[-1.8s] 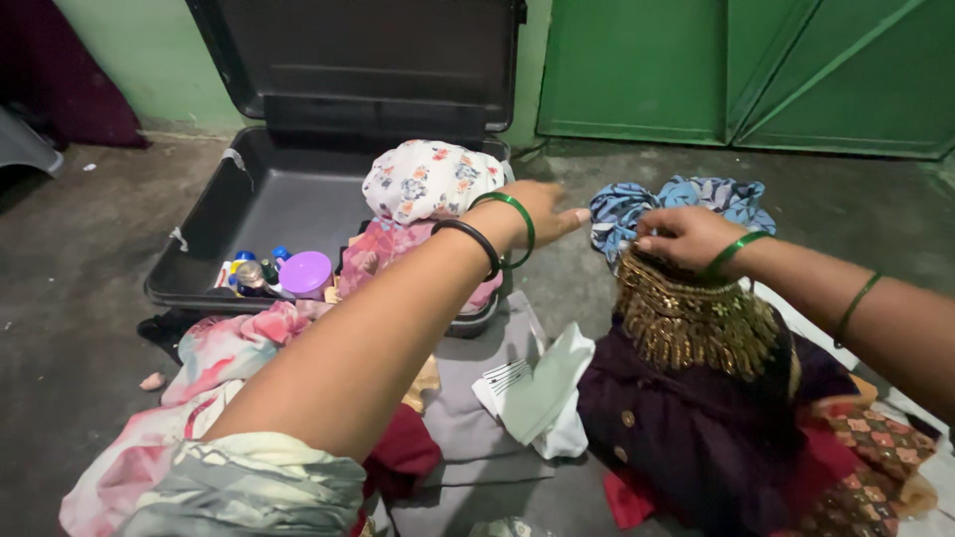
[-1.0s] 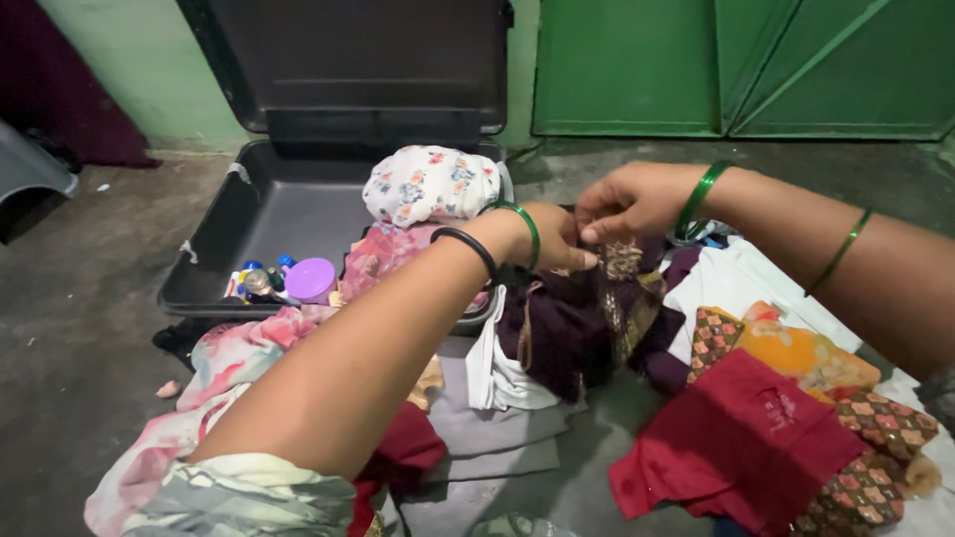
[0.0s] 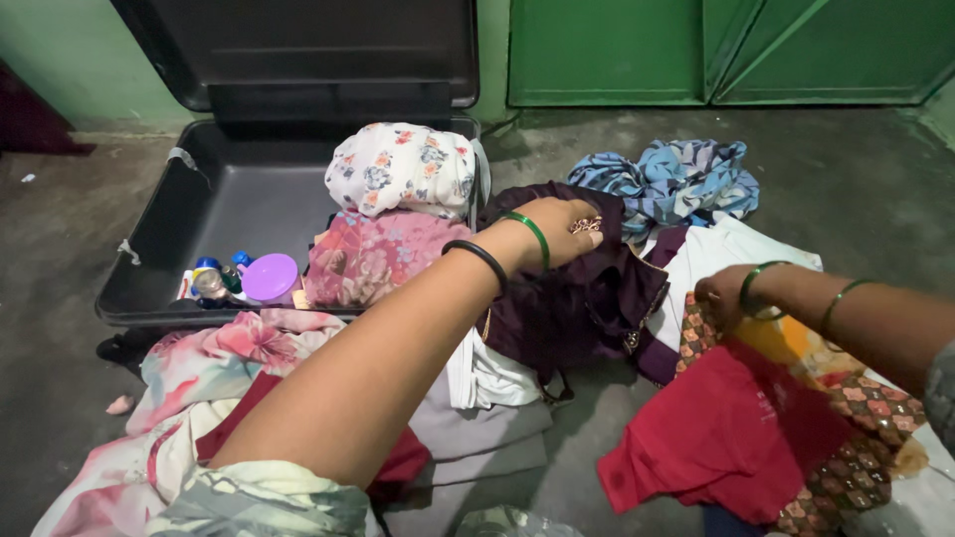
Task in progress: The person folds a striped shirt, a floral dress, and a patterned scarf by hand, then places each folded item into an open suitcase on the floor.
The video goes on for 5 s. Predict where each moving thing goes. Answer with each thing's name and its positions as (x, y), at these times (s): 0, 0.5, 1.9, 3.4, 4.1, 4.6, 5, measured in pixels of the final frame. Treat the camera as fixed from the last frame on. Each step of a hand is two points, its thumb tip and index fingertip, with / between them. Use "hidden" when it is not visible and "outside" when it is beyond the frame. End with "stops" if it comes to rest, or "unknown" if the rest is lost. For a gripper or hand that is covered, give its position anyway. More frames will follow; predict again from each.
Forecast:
orange floral dress with patterned bodice: (798, 358) (796, 354) (431, 408) hidden hidden hidden hidden
left hand: (600, 237)/(595, 214) (598, 229)/(590, 209) outside unknown
right hand: (719, 327)/(706, 304) (706, 297)/(698, 287) outside outside outside outside outside

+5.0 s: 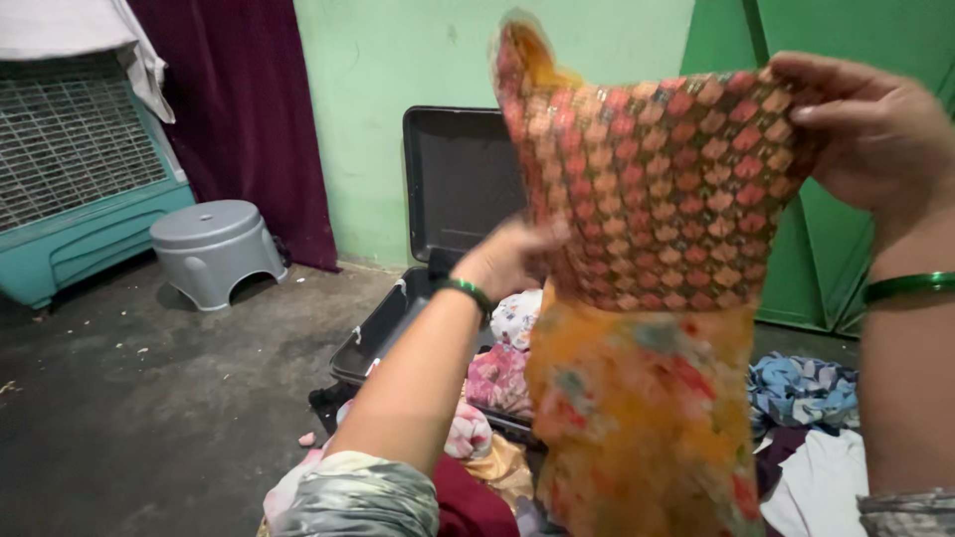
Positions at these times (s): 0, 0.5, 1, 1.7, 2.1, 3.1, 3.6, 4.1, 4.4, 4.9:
orange floral dress with patterned bodice: (649, 306) (606, 308) (619, 320) (631, 293) (638, 302) (635, 298) (636, 297) (638, 299) (645, 302) (647, 300)
left hand: (565, 228)/(570, 217) (514, 143)/(564, 151) (537, 197)/(545, 188) (527, 213)/(542, 184) (515, 178)/(506, 160) (488, 188)/(510, 139) (481, 169)/(502, 138) (493, 150)/(488, 137) (483, 143)/(479, 134) (467, 161)/(469, 152)
right hand: (802, 107)/(776, 74) (663, 234)/(632, 241) (722, 159)/(696, 142) (775, 133)/(761, 122) (810, 111)/(800, 98) (826, 105)/(804, 97) (797, 136)/(791, 98) (786, 132)/(785, 102) (787, 127)/(786, 122) (793, 107)/(796, 113)

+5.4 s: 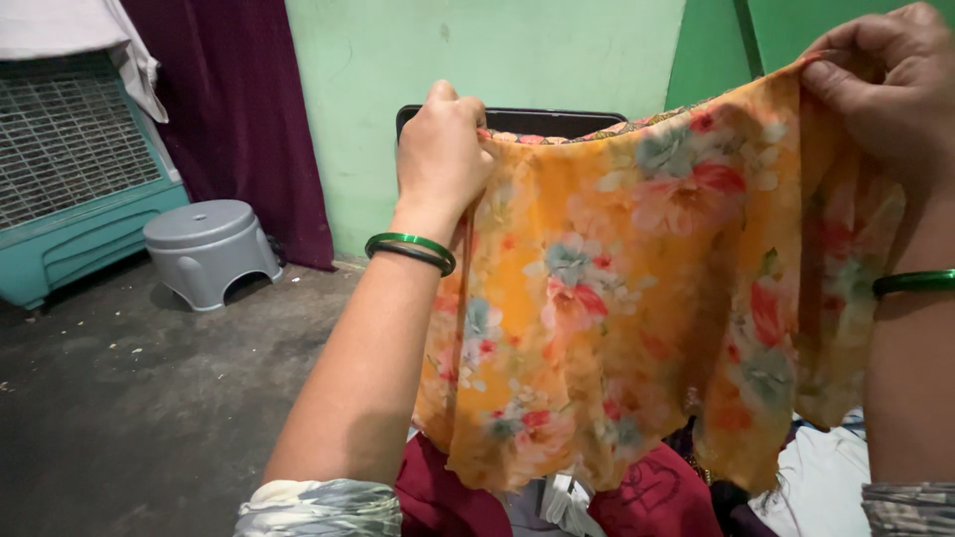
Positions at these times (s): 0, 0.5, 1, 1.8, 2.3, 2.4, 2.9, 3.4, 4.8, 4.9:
orange floral dress with patterned bodice: (642, 291) (650, 295) (647, 296) (646, 338) (615, 339) (612, 339) (611, 343) (606, 346) (670, 308) (663, 307)
left hand: (470, 137)/(479, 129) (517, 184)/(511, 143) (516, 160)/(503, 160) (536, 172)/(535, 175) (561, 170)/(588, 120) (560, 171)/(599, 116) (580, 172)/(607, 95) (586, 171)/(602, 87) (588, 212)/(559, 180) (579, 195)/(549, 170)
right hand: (813, 59)/(806, 61) (802, 74)/(805, 67) (792, 88)/(791, 75) (746, 124)/(734, 113) (654, 144)/(640, 119) (641, 146)/(630, 124) (625, 164)/(614, 125) (619, 175)/(597, 129) (708, 113)/(702, 104) (714, 109)/(706, 102)

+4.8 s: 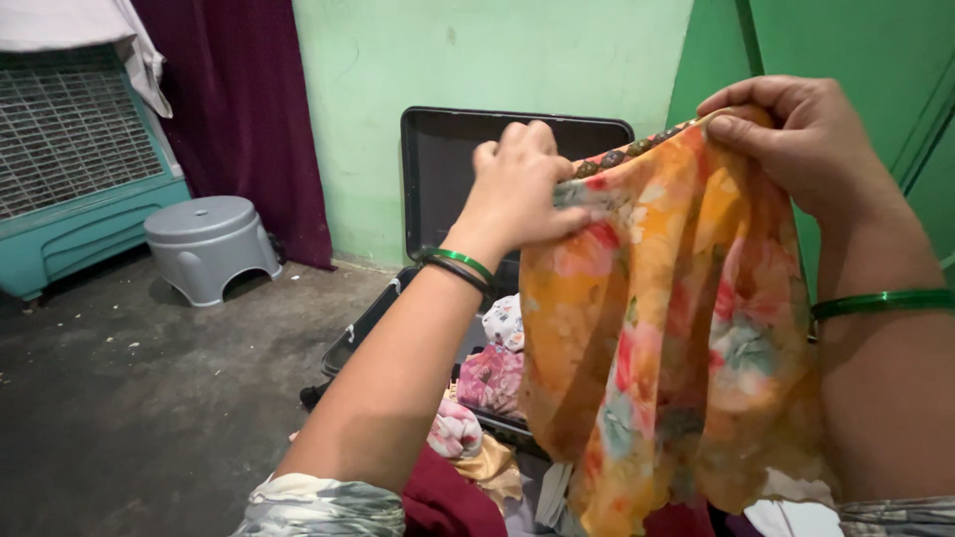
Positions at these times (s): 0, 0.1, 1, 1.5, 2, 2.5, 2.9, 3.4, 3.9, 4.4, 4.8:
orange floral dress with patterned bodice: (671, 313) (665, 312) (610, 301) (614, 327) (601, 314) (618, 308) (619, 309) (662, 303) (639, 321) (644, 314) (621, 296)
left hand: (592, 217)/(563, 185) (583, 201)/(553, 176) (543, 146)/(520, 139) (588, 159)/(552, 140) (628, 159)/(625, 151) (628, 165)/(663, 160) (640, 172)/(672, 155) (641, 188)/(655, 144) (641, 238)/(666, 186) (585, 156)/(596, 156) (581, 141)/(590, 136)
right hand: (711, 122)/(705, 113) (718, 118)/(710, 111) (676, 146)/(673, 126) (664, 158)/(645, 159) (630, 166)/(619, 134) (646, 177)/(639, 128) (659, 171)/(653, 116) (707, 161)/(689, 102) (739, 170)/(708, 95) (721, 106)/(717, 90) (699, 123)/(702, 105)

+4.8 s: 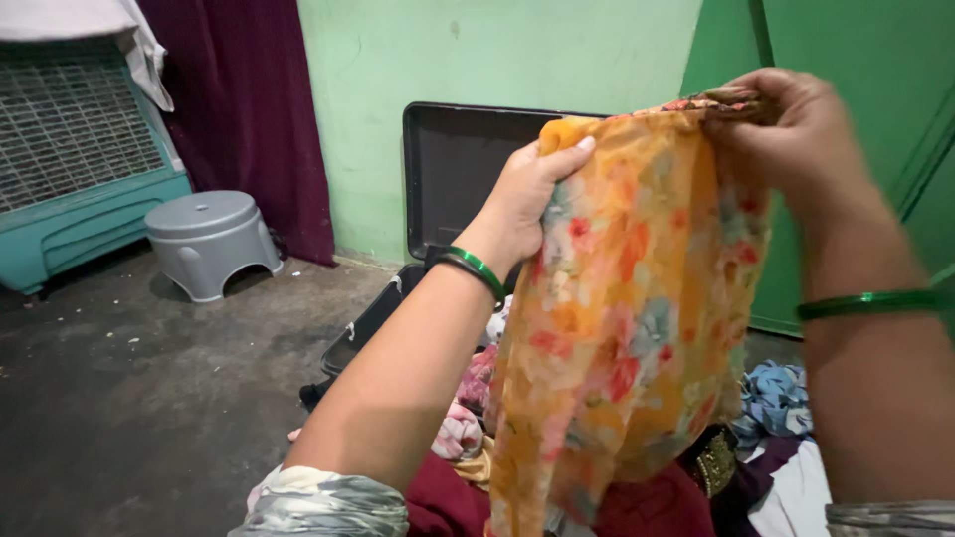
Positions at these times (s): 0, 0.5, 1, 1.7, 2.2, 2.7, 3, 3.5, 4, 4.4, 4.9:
orange floral dress with patterned bodice: (627, 298) (582, 359) (642, 302) (635, 294) (637, 296) (646, 309) (655, 325) (633, 326) (655, 335) (651, 322) (670, 350)
left hand: (588, 143)/(596, 138) (626, 150)/(621, 151) (449, 92)/(446, 82) (453, 124)/(443, 128) (440, 105)/(433, 104) (453, 163)/(471, 154) (466, 184)/(466, 181) (458, 157)/(466, 157) (485, 176)/(472, 177) (505, 162)/(478, 168) (523, 219)/(539, 218)
right hand: (706, 125)/(709, 107) (628, 202)/(612, 144) (805, 136)/(766, 130) (807, 141)/(766, 130) (827, 107)/(796, 101) (807, 116)/(762, 92) (813, 122)/(774, 112) (794, 129)/(781, 127) (821, 97)/(803, 101) (807, 101)/(810, 107) (808, 101)/(787, 91)

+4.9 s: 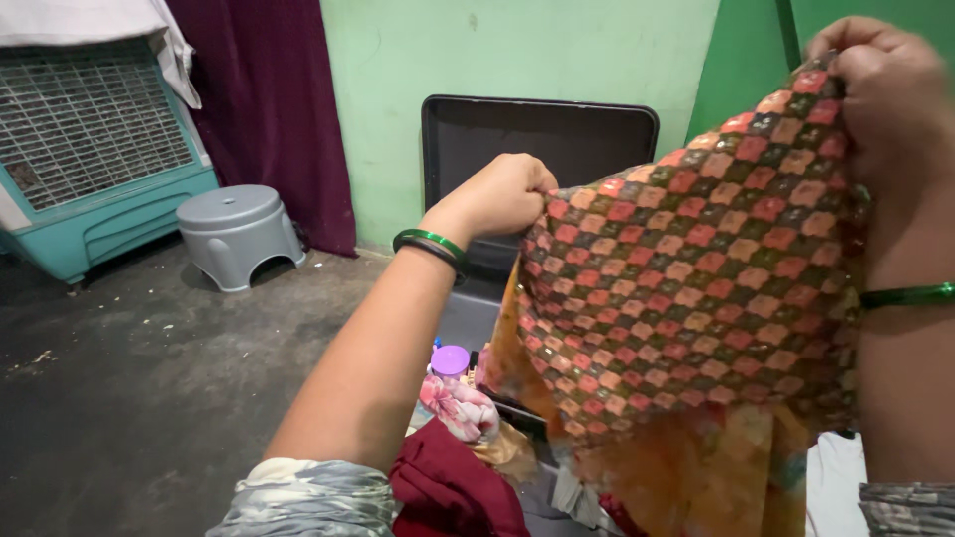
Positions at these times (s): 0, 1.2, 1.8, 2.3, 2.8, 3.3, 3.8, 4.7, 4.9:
orange floral dress with patterned bodice: (686, 336) (625, 321) (627, 323) (658, 336) (638, 300) (614, 302) (613, 323) (537, 262) (520, 262)
left hand: (539, 203)/(555, 202) (524, 167)/(529, 161) (529, 168)/(522, 164) (545, 233)/(532, 246) (575, 168)/(558, 140) (576, 142)/(565, 89) (607, 156)/(624, 138) (491, 70)/(487, 52) (480, 65)/(479, 45)
right hand: (839, 79)/(817, 68) (773, 110)/(757, 107) (733, 152)/(710, 130) (745, 156)/(694, 135) (719, 125)/(736, 136) (719, 93)/(724, 97) (664, 99)/(687, 81) (591, 222)/(559, 227) (597, 235)/(584, 248)

